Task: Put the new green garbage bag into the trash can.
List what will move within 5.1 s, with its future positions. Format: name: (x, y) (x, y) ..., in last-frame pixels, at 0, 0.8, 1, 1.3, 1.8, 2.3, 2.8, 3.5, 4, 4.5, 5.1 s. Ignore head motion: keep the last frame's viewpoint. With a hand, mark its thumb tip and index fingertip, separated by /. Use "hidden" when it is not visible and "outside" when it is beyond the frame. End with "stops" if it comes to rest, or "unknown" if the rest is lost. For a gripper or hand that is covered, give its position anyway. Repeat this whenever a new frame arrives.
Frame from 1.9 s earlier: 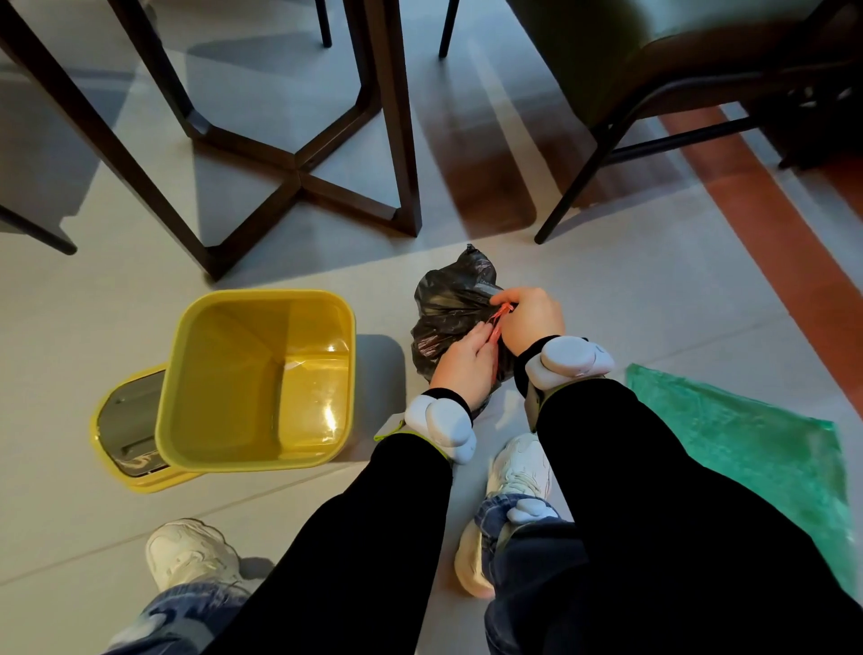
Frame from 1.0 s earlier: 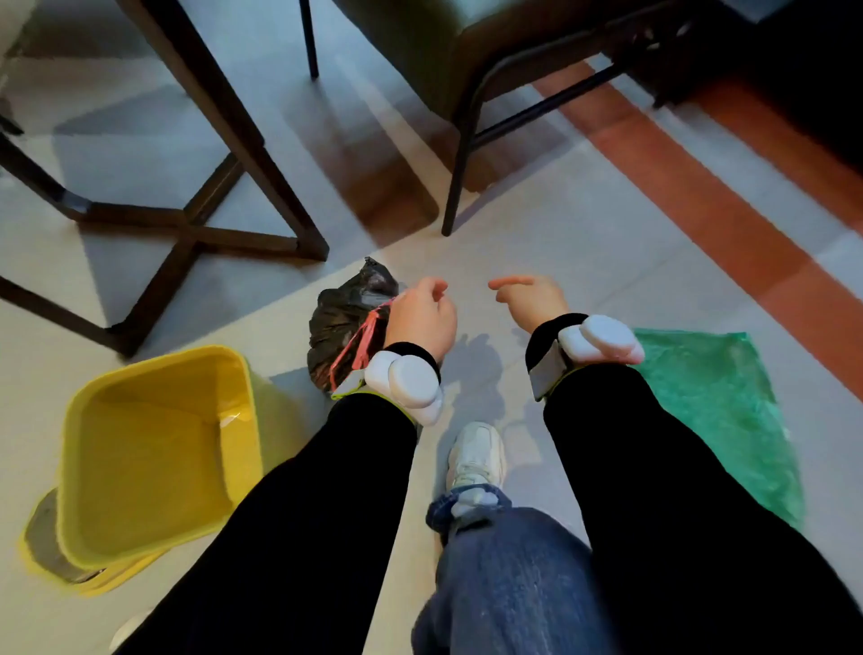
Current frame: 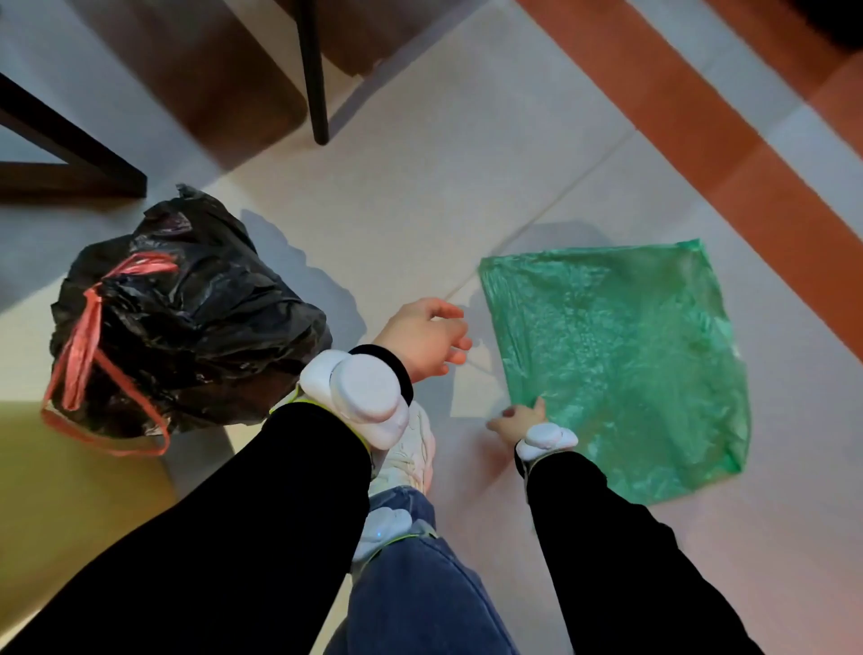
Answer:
green garbage bag: (618, 367) outside hidden hidden hidden hidden hidden hidden hidden hidden hidden
left hand: (458, 326)/(463, 315) (261, 286)/(292, 334) outside unknown
right hand: (491, 423)/(502, 414) (324, 305)/(268, 246) unknown

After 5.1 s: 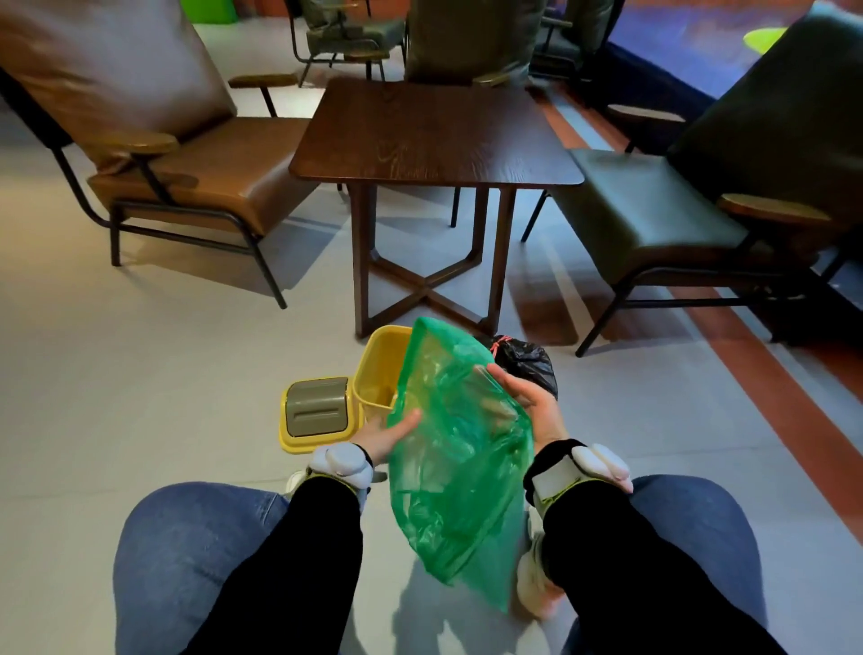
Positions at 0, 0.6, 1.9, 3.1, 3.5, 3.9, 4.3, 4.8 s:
green garbage bag: (458, 452) (449, 394) (419, 321) (411, 371) (405, 368) (408, 380) (404, 389) (411, 367)
left hand: (424, 418)/(401, 415) (404, 319)/(398, 311) (340, 299)/(341, 271) (363, 333)/(357, 305) (373, 331)/(370, 306) (385, 347)/(380, 327) (390, 354)/(394, 334) (362, 340)/(358, 325)
right hand: (493, 377)/(478, 368) (529, 300)/(522, 298) (506, 293)/(492, 269) (477, 341)/(479, 329) (453, 335)/(459, 325) (445, 353)/(452, 345) (446, 354)/(437, 342) (470, 353)/(477, 338)

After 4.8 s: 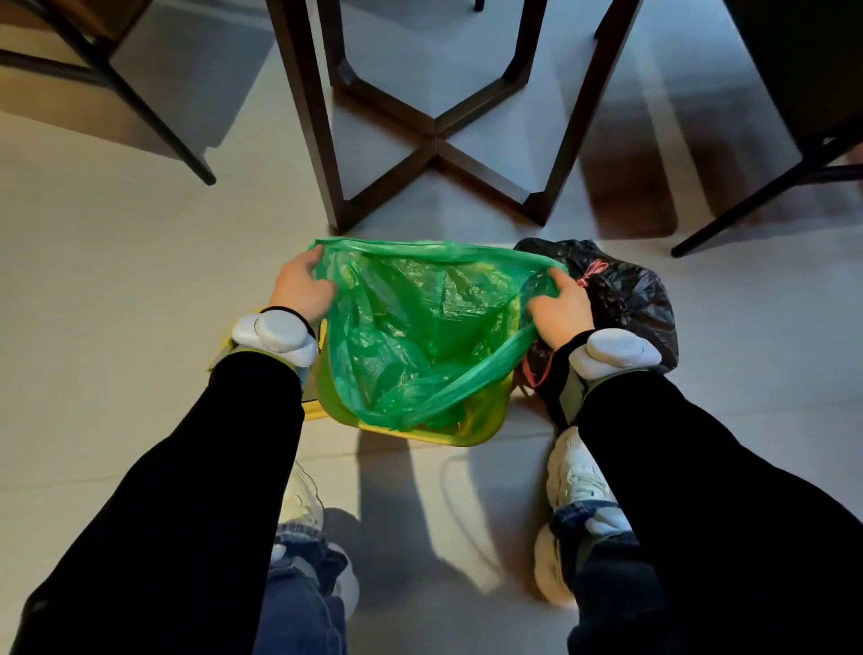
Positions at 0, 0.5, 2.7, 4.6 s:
green garbage bag: (425, 331) (420, 333) (417, 414) (426, 388)
yellow trash can: (425, 358) (425, 358) (396, 395) (426, 396)
left hand: (329, 284)/(319, 246) (314, 312)/(323, 302) (308, 412)/(316, 400) (385, 392)/(373, 373)
right hand: (536, 303)/(547, 267) (529, 326)/(519, 327) (418, 416)/(428, 416) (429, 342)/(430, 325)

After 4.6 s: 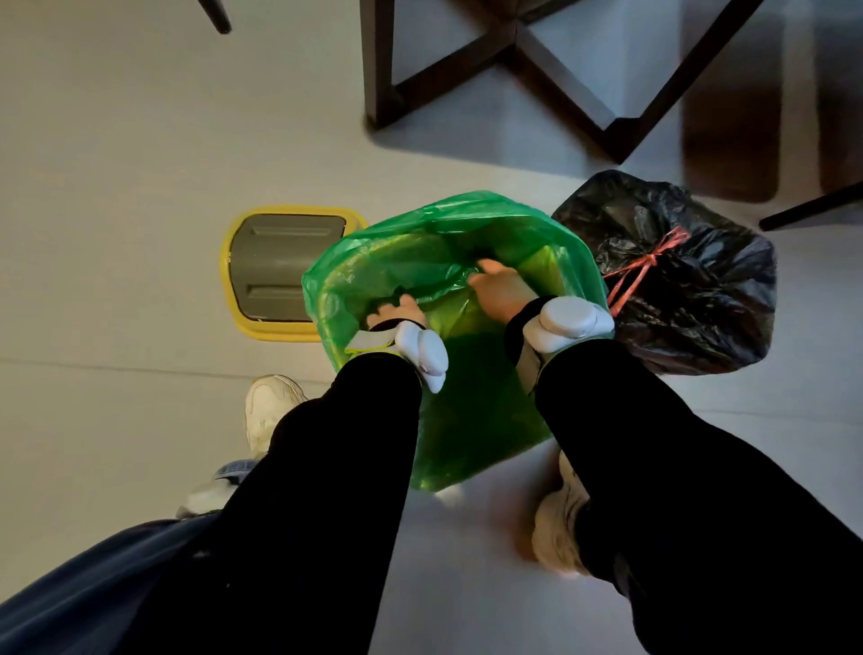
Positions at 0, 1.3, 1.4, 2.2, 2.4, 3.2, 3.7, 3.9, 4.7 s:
green garbage bag: (458, 331) (478, 328) (472, 333) (465, 350) (469, 350) (464, 337) (453, 331) (475, 322) (520, 295)
yellow trash can: (458, 344) (458, 344) (458, 344) (465, 354) (470, 355) (464, 342) (450, 337) (476, 325) (464, 389)
left hand: (411, 327)/(398, 303) (471, 271)/(466, 267) (421, 251)/(423, 244) (379, 245)/(382, 222) (343, 234)/(343, 225) (369, 418)/(357, 405) (374, 398)/(373, 378) (385, 353)/(386, 344) (281, 264)/(281, 257)
right hand: (474, 278)/(476, 258) (491, 226)/(471, 215) (532, 222)/(508, 219) (522, 231)/(519, 241) (540, 262)/(536, 265) (586, 435)/(575, 379) (551, 332)/(547, 318) (578, 344)/(575, 332) (318, 245)/(310, 219)

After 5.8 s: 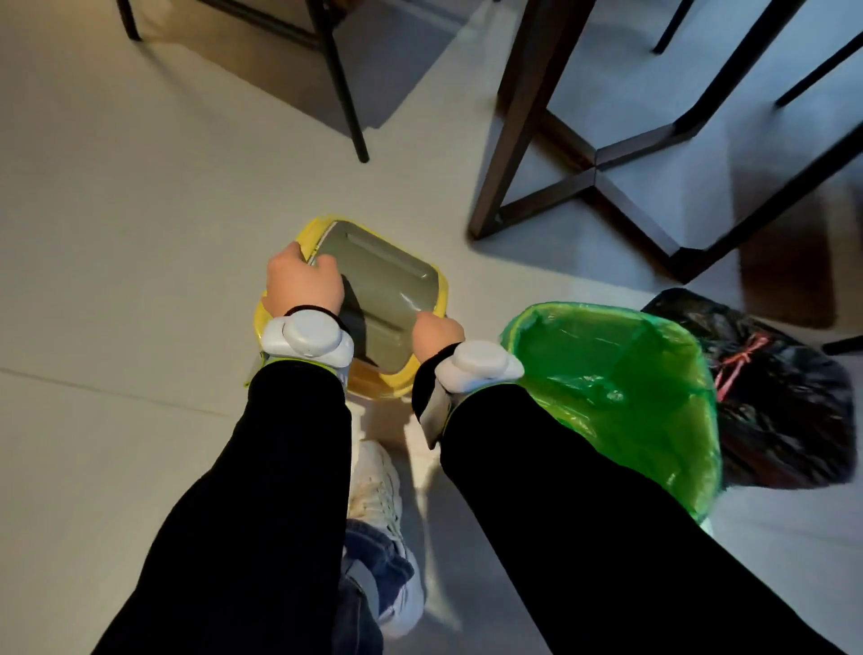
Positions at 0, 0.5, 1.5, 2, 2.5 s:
yellow and gray swing lid: (367, 305) (616, 388) (695, 460) (672, 435) (656, 390)
left hand: (315, 264)/(325, 267) (478, 275)/(465, 262) (549, 382)/(534, 393) (575, 361)/(518, 370) (558, 317)/(510, 335)
right hand: (424, 316)/(422, 327) (671, 341)/(648, 355) (762, 417)/(740, 417) (753, 399)/(703, 415) (733, 372)/(686, 386)

